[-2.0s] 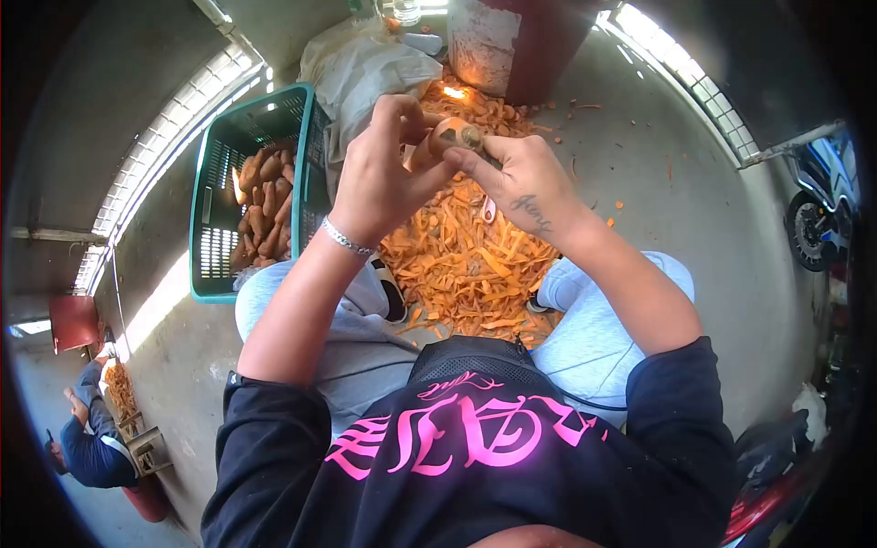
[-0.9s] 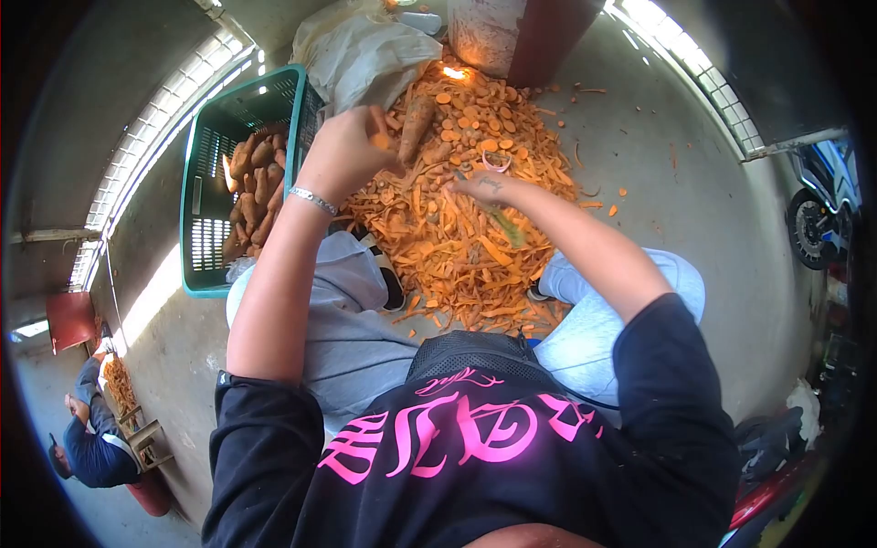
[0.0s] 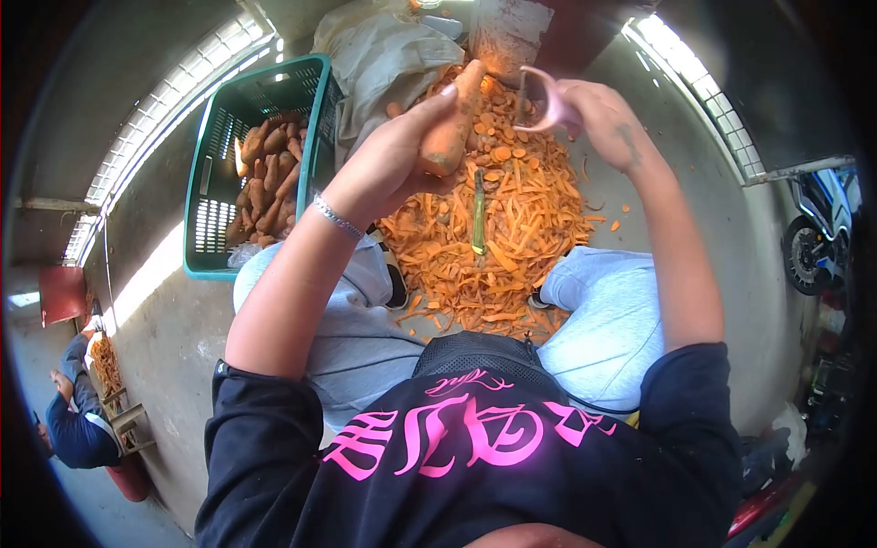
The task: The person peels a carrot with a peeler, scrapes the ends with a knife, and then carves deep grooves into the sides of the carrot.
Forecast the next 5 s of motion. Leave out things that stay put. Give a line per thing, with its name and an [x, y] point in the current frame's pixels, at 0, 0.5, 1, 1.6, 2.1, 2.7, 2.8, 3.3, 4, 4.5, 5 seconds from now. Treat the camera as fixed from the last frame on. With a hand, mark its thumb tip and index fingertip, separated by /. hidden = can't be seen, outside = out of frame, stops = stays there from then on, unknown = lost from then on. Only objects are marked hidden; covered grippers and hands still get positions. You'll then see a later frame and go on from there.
medium carrot: [454, 121] [467, 164] [473, 174] [466, 191] [472, 199] [465, 171] [469, 176] [470, 196] [463, 208] [473, 186] [473, 196]
pink peeler: [548, 104] [491, 171] [567, 115] [509, 177] [520, 184] [563, 121] [537, 155] [563, 139] [508, 194] [582, 102] [497, 208]
left hand: [451, 97]/[468, 125] [461, 137]/[493, 151] [459, 131]/[487, 167] [470, 143]/[502, 156] [470, 159]/[495, 176] [465, 131]/[501, 160] [465, 135]/[498, 157] [471, 150]/[498, 176] [470, 149]/[501, 165] [481, 134]/[512, 178] [479, 150]/[507, 172]
right hand: [566, 84]/[555, 111] [480, 162]/[514, 163] [556, 100]/[573, 115] [495, 160]/[522, 156] [494, 173]/[520, 168] [548, 94]/[542, 109] [526, 127]/[532, 133] [521, 125]/[542, 139] [495, 177]/[517, 170] [569, 78]/[581, 107] [490, 200]/[524, 181]

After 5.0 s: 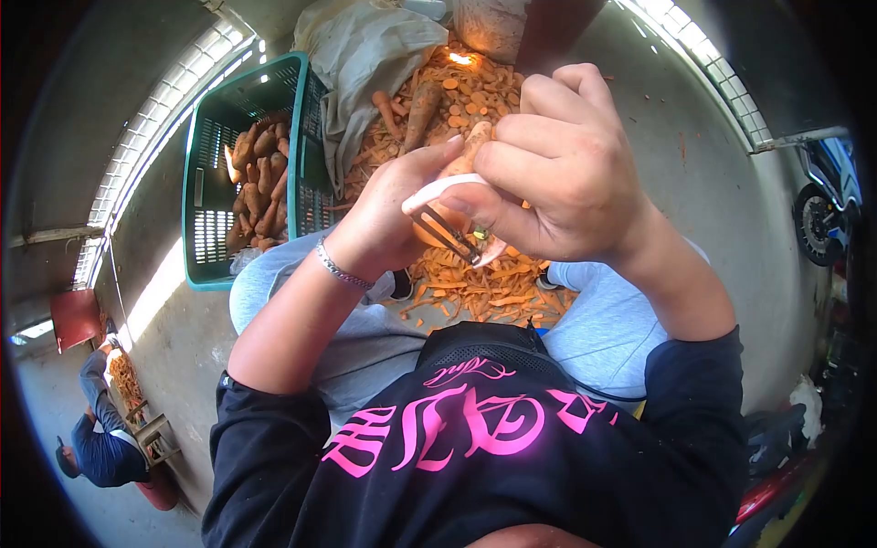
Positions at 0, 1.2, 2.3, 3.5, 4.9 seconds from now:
medium carrot: [449, 192] [446, 217] [442, 220] [454, 208] [458, 238]
pink peeler: [459, 214] [488, 171] [468, 207] [521, 115] [493, 207]
left hand: [450, 140]/[486, 161] [455, 147]/[488, 177] [456, 152]/[491, 169] [453, 156]/[485, 177] [482, 169]/[504, 191]
right hand: [454, 203]/[496, 175] [477, 148]/[507, 145] [462, 179]/[490, 166] [512, 94]/[538, 102] [484, 189]/[512, 174]

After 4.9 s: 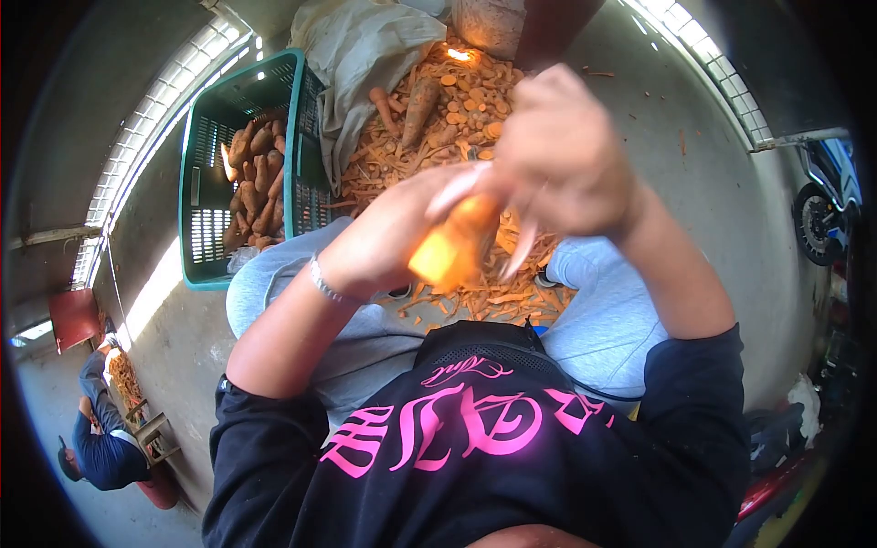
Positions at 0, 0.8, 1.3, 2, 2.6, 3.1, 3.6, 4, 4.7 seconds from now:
medium carrot: [455, 242] [440, 175] [439, 170] [431, 191] [505, 200] hidden hidden hidden hidden
pink peeler: [491, 212] [517, 94] [474, 197] [544, 60] [525, 117] outside [173, 410] [557, 177] [460, 148]
left hand: [479, 173]/[502, 194] [446, 123]/[482, 160] [438, 121]/[477, 134] [437, 126]/[481, 185] [439, 130]/[405, 132] [423, 132]/[393, 135] [430, 165]/[389, 168] [213, 106]/[216, 106] [436, 103]/[406, 92]
right hand: [482, 195]/[510, 178] [482, 130]/[459, 119] [473, 185]/[496, 168] [536, 62]/[540, 62] [525, 168]/[500, 142] outside [449, 424]/[326, 387] [566, 189]/[564, 171] [471, 202]/[482, 183]

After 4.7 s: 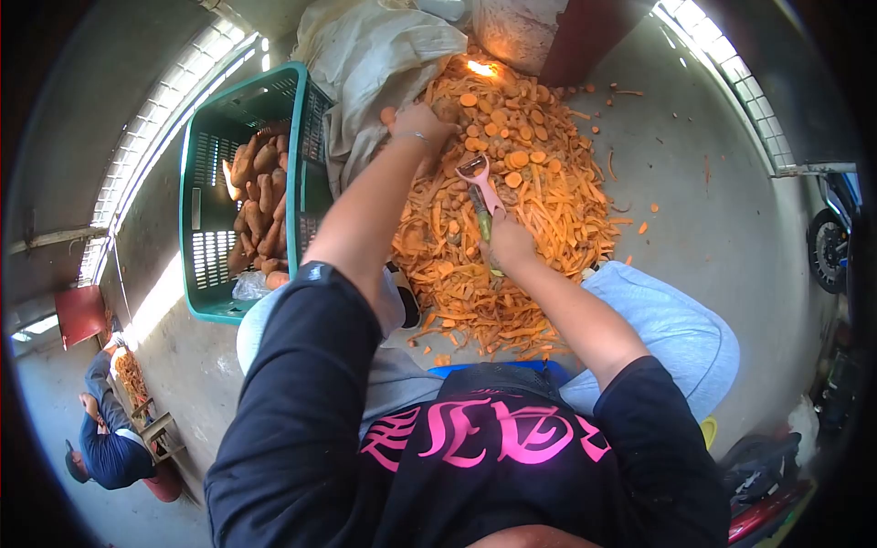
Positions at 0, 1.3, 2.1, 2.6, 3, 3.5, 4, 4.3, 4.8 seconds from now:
pink peeler: [480, 181] hidden hidden hidden [490, 231] stops
green-handled knife: [484, 223] [625, 349] [654, 480] outside hidden hidden [539, 546] outside [520, 332]
large thick dirty carrot: [441, 126] [531, 304] [530, 276] [524, 295] [511, 258] [488, 232] [444, 229] [454, 231] [418, 198]
left hand: [454, 130]/[421, 114] [507, 304]/[530, 226] [507, 269]/[506, 205] [505, 307]/[504, 223] [516, 271]/[488, 205] [486, 244]/[454, 188] [465, 214]/[441, 149] [476, 226]/[444, 152] [386, 172]/[397, 112]
right hand: [489, 243]/[502, 221] [527, 361]/[579, 245] [517, 329]/[590, 256] [521, 349]/[597, 266] [515, 305]/[560, 258] [495, 303]/[534, 255] [472, 301]/[519, 252] [458, 303]/[515, 283] [506, 228]/[526, 206]

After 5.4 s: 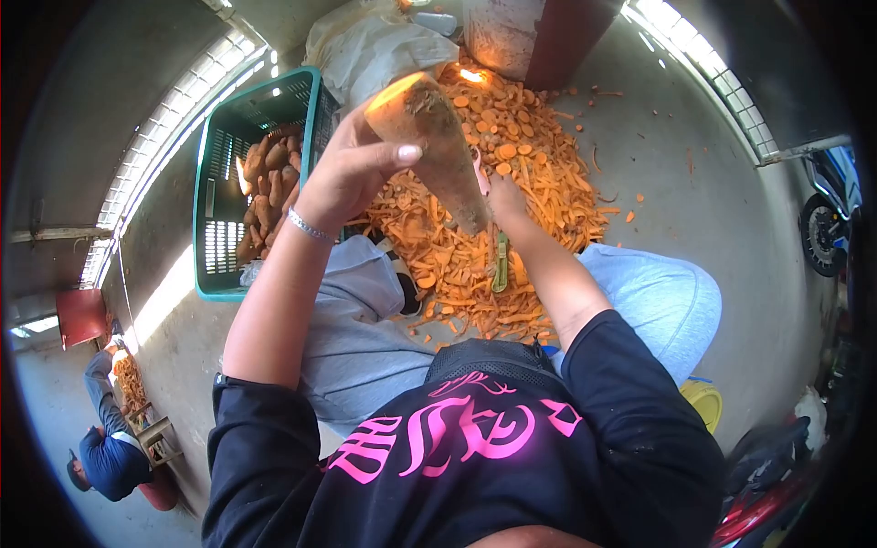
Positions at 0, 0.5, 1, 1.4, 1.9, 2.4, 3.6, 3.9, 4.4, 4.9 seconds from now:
green-handled knife: [500, 256] [500, 268] [495, 102] [499, 174] [489, 206] [497, 183] [507, 208] [507, 267] [495, 207] [479, 140]
large thick dirty carrot: [433, 144] [390, 141] [415, 172] [424, 221] [423, 231] [416, 213] [403, 184] [397, 174] [398, 166] [417, 168]
left hand: [412, 151]/[426, 89] [370, 88]/[408, 102] [396, 101]/[446, 125] [438, 164]/[471, 185] [454, 177]/[471, 205] [440, 150]/[465, 185] [416, 118]/[449, 148] [400, 111]/[433, 141] [393, 103]/[427, 124] [395, 104]/[435, 111]
right hand: [480, 197]/[495, 182] [497, 232]/[507, 221] [494, 71]/[487, 84] [492, 245]/[500, 163] [492, 248]/[509, 200] [501, 250]/[509, 173] [516, 251]/[526, 202] [560, 246]/[537, 231] [543, 182]/[535, 172] [497, 138]/[506, 165]

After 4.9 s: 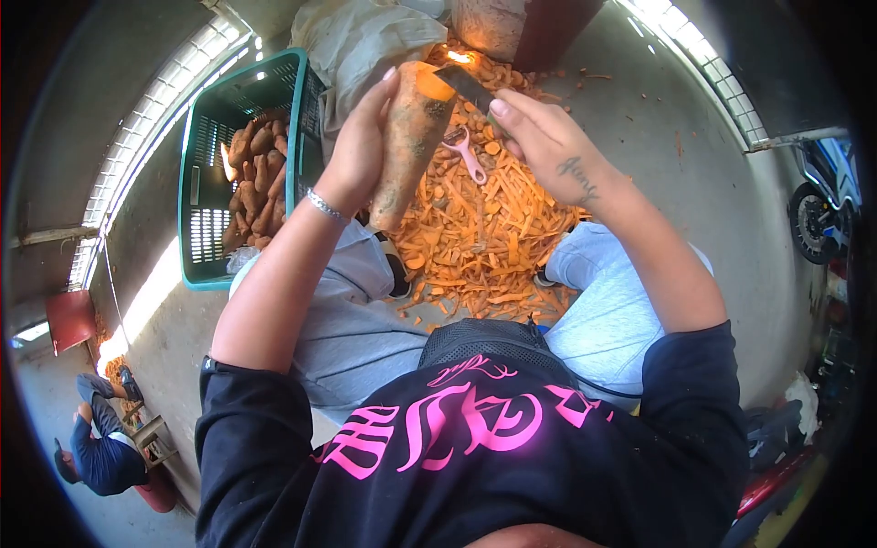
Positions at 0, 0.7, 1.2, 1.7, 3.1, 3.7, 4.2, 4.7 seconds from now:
green-handled knife: [482, 99] [472, 101] [472, 97] [471, 98] [476, 85] [473, 92] [466, 222] [513, 108]
large thick dirty carrot: [410, 140] [419, 147] [410, 138] [410, 136] [420, 142] [422, 146] [392, 124] [402, 139]
left hand: [388, 75]/[428, 84] [397, 82]/[444, 94] [385, 70]/[437, 92] [384, 68]/[437, 90] [392, 76]/[436, 87] [397, 78]/[442, 88] [365, 59]/[416, 71] [387, 71]/[435, 86]
right hand: [493, 107]/[502, 136] [487, 109]/[498, 137] [492, 104]/[503, 141] [492, 110]/[506, 134] [500, 90]/[509, 124] [493, 104]/[503, 136] [484, 217]/[509, 228] [540, 106]/[552, 126]

